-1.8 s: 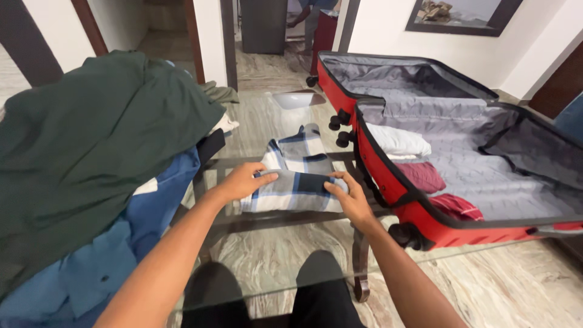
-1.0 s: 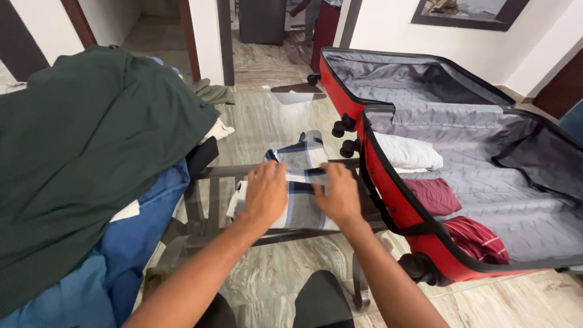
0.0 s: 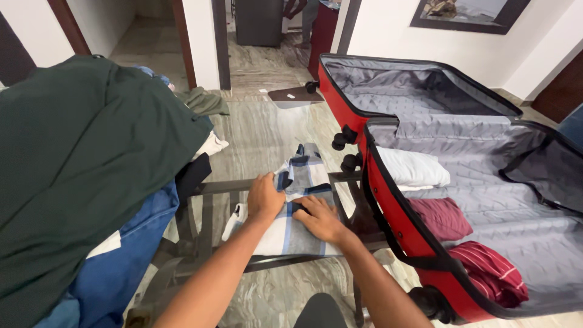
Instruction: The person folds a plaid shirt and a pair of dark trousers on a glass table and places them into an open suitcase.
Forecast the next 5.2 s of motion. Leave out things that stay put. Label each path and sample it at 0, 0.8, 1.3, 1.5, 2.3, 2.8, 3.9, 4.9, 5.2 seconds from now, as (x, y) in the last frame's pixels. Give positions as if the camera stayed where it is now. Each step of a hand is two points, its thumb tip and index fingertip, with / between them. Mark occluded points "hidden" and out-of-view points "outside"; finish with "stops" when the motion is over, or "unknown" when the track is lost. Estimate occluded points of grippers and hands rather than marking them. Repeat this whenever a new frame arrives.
blue, grey and white plaid shirt: (293, 210) (288, 207) (289, 217) (286, 226) (290, 230) (292, 230) (494, 145) (406, 173) (404, 179)
left hand: (281, 190)/(273, 174) (302, 198)/(286, 199) (300, 221)/(282, 195) (271, 217)/(260, 186) (296, 258)/(298, 194) (282, 251)/(288, 204) (480, 144)/(473, 116) (402, 203)/(399, 146) (399, 210)/(392, 157)
right hand: (296, 214)/(296, 201) (297, 169)/(300, 163) (313, 196)/(313, 180) (316, 228)/(305, 215) (299, 271)/(297, 200) (303, 269)/(308, 216) (521, 139)/(519, 117) (411, 174)/(406, 151) (407, 183)/(402, 160)

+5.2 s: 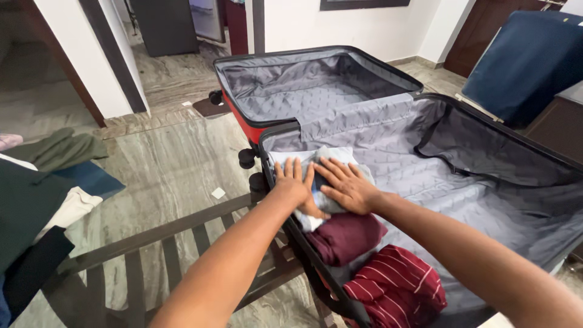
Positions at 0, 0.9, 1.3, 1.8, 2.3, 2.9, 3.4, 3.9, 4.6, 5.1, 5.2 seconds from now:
blue, grey and white plaid shirt: (323, 185) (322, 181) (327, 197) stops
dark green trousers: (23, 205) (23, 205) (23, 205) outside outside outside outside outside (166, 322) (187, 253) (185, 247)
left hand: (325, 221)/(310, 162) (309, 207)/(296, 175) (183, 240)/(173, 215) outside outside (83, 319)/(23, 318) (150, 287)/(130, 256) (95, 292)/(88, 269) (160, 288)/(126, 257) (176, 213)/(146, 195) (175, 201)/(145, 185)
right hand: (324, 192)/(317, 166) (300, 179)/(302, 151) (241, 159)/(260, 112) (170, 277)/(191, 242) (223, 261)/(224, 233) (267, 250)/(272, 235) (251, 234)/(249, 215) (234, 231)/(237, 219) (177, 305)/(202, 254) (194, 226)/(203, 191) (191, 214)/(200, 181)

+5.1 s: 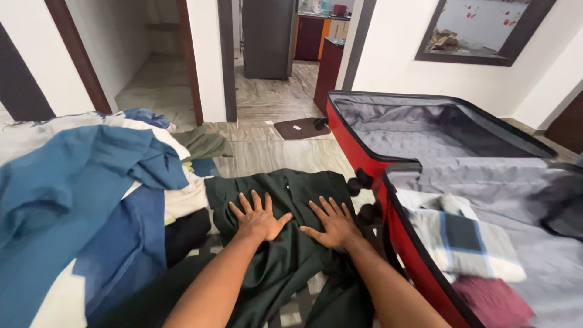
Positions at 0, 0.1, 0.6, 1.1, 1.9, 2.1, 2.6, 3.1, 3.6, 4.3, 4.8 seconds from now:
dark green trousers: (273, 255) (272, 246) (272, 234) (247, 274) (295, 324) (292, 287) (291, 279) (293, 257) (274, 217) (282, 223) (289, 259)
left hand: (290, 215)/(265, 193) (288, 204)/(264, 184) (280, 204)/(272, 183) (267, 292)/(248, 251) (296, 279)/(271, 256) (285, 275)/(263, 243) (276, 251)/(265, 237) (305, 237)/(290, 224) (258, 192)/(236, 176) (275, 184)/(267, 183) (324, 260)/(321, 245)
right hand: (303, 231)/(312, 201) (300, 219)/(309, 191) (300, 193)/(317, 166) (260, 322)/(290, 274) (368, 310)/(372, 287) (344, 269)/(375, 248) (346, 300)/(343, 294) (340, 211)/(349, 208) (296, 195)/(312, 177) (323, 222)/(328, 217) (378, 286)/(388, 288)

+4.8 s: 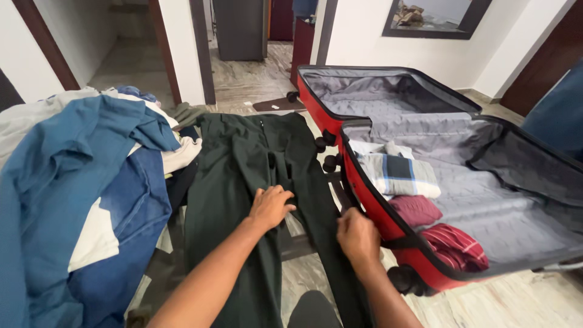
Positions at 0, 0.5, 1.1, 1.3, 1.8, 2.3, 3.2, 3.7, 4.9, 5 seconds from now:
dark green trousers: (264, 205) (261, 213) (264, 228) (266, 236) (267, 231) (276, 234) (271, 245) (261, 219) (269, 226) (271, 237)
left hand: (294, 208)/(292, 197) (306, 219)/(294, 212) (303, 225)/(295, 223) (301, 248)/(285, 246) (321, 277)/(308, 274) (327, 281)/(313, 277) (308, 263)/(286, 230) (258, 181)/(245, 170) (256, 217)/(238, 196) (258, 226)/(239, 204)
right hand: (337, 222)/(345, 223) (358, 228)/(356, 232) (372, 257)/(380, 255) (344, 285)/(353, 289) (336, 301)/(341, 299) (393, 305)/(411, 301) (325, 263)/(340, 251) (275, 177)/(282, 167) (290, 211)/(295, 187) (291, 219)/(296, 194)

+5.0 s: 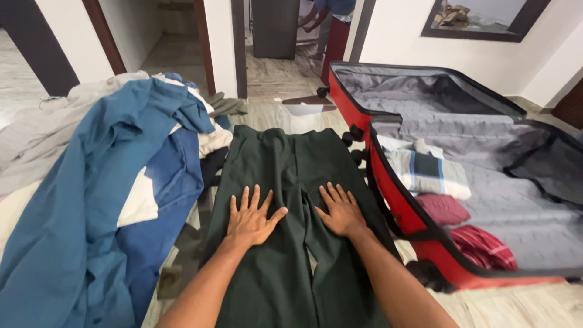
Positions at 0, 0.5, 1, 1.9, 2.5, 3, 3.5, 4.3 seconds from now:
dark green trousers: (296, 223) (301, 268) (294, 236) (289, 234) (297, 258) (286, 238) (288, 240) (286, 231)
left hand: (285, 210)/(269, 189) (290, 267)/(264, 235) (281, 203)/(266, 183) (276, 203)/(259, 178) (270, 195)/(260, 177) (228, 165)/(226, 161) (254, 177)/(250, 165) (311, 185)/(297, 174)
right hand: (317, 209)/(324, 185) (325, 257)/(333, 227) (303, 205)/(318, 182) (310, 207)/(323, 183) (334, 195)/(335, 188) (339, 174)/(341, 168) (328, 182)/(333, 178) (340, 166)/(356, 155)

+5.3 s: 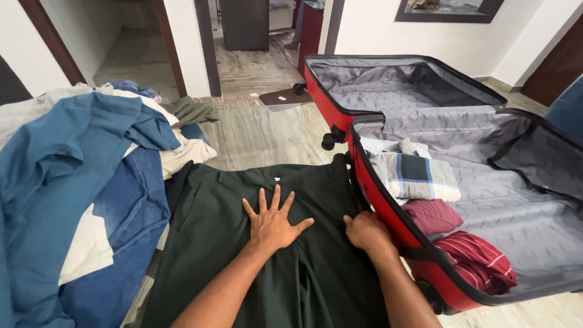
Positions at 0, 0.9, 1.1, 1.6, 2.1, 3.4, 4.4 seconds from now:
dark green trousers: (278, 246) (275, 222) (272, 225) (275, 226) (264, 226) (277, 209) (283, 204)
left hand: (313, 222)/(290, 191) (302, 154)/(298, 154) (312, 170)/(299, 156) (277, 137)/(273, 142) (234, 152)/(227, 153) (280, 198)/(265, 176) (287, 205)/(280, 196)
right hand: (343, 218)/(367, 215) (316, 184)/(306, 157) (309, 214)/(291, 183) (319, 258)/(328, 226) (225, 293)/(222, 274) (274, 182)/(284, 160) (282, 195)/(296, 170)

